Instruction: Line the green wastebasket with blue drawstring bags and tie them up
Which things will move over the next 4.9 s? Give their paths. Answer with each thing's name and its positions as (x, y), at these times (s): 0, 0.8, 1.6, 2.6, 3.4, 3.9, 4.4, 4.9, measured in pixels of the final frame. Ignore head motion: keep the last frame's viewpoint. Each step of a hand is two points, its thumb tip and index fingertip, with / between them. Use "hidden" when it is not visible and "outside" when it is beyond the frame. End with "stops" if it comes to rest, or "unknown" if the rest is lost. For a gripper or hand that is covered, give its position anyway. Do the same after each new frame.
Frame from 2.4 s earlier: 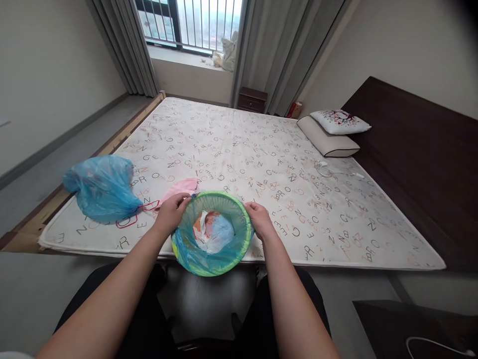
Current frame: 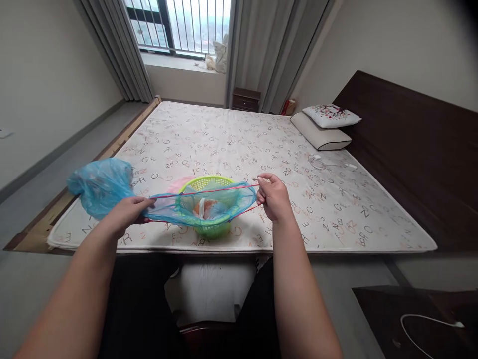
small blue drawstring bag: (207, 206) (220, 212) (224, 218) (223, 219) (225, 218) (221, 220) stops
left hand: (159, 200)/(155, 204) (166, 195)/(156, 187) (231, 204)/(224, 184) (233, 210)/(239, 203) (227, 197)/(225, 205) (213, 192)/(213, 195) (220, 199)/(220, 205) (218, 197)/(218, 202)
right hand: (259, 178)/(261, 178) (296, 176)/(294, 174) (236, 186)/(235, 185) (261, 171)/(249, 179) (253, 179)/(251, 184) (226, 217)/(220, 215) (223, 205)/(217, 200) (224, 198)/(224, 195)

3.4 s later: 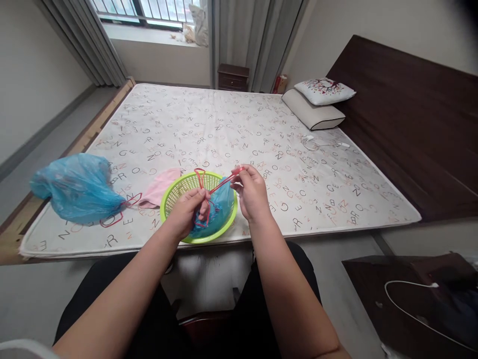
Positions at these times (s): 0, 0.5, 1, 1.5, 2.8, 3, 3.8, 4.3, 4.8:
small blue drawstring bag: (210, 212) (205, 215) (201, 219) (204, 217) (204, 216) (191, 204) (191, 190) (154, 149) (147, 176)
left hand: (208, 190)/(209, 199) (195, 185)/(195, 188) (202, 192)/(204, 198) (200, 191)/(202, 196) (215, 214)/(215, 208) (167, 178)/(171, 181) (154, 173)/(159, 173) (119, 164)/(136, 156) (131, 176)/(129, 175)
right hand: (238, 167)/(236, 172) (208, 213)/(201, 212) (207, 199)/(199, 193) (207, 190)/(208, 187) (210, 188)/(205, 189) (218, 182)/(215, 171) (219, 188)/(214, 181) (208, 190)/(212, 166) (222, 183)/(219, 182)

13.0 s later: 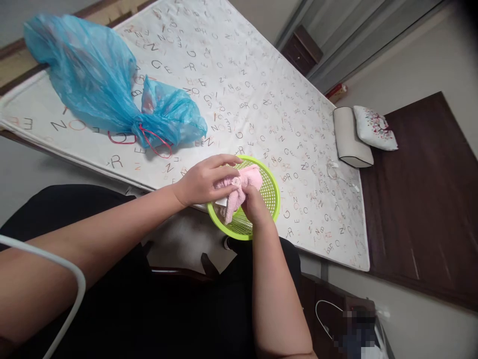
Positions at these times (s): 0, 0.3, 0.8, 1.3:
left hand: (236, 187)/(240, 179) (234, 184)/(237, 177) (232, 173)/(235, 177) (218, 155)/(223, 150)

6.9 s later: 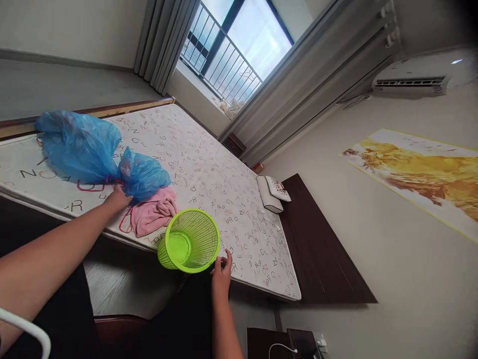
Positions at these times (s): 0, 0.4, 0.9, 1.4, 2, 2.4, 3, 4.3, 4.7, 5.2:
green plastic wastebasket: (190, 241) (192, 240) (218, 217) (227, 214) (223, 220) (212, 206) stops
small blue drawstring bag: (143, 176) (145, 179) (149, 178) (156, 185) (159, 185) (157, 184) (153, 189) (158, 189) stops
left hand: (136, 198)/(131, 193) (147, 199)/(144, 199) (162, 189)/(158, 187) (174, 205)/(174, 202) (179, 207)/(179, 206) (180, 203)/(178, 200) (175, 211)/(184, 200) (176, 205)/(178, 206) (172, 210)/(169, 211) (170, 201)/(174, 193)
right hand: (220, 257)/(226, 250) (215, 252)/(219, 242) (228, 232)/(237, 233) (214, 215)/(217, 210) (205, 224)/(205, 220) (194, 213)/(197, 207) (172, 213)/(174, 211) (181, 209)/(181, 210) (186, 207)/(185, 210) (194, 206)/(191, 210)

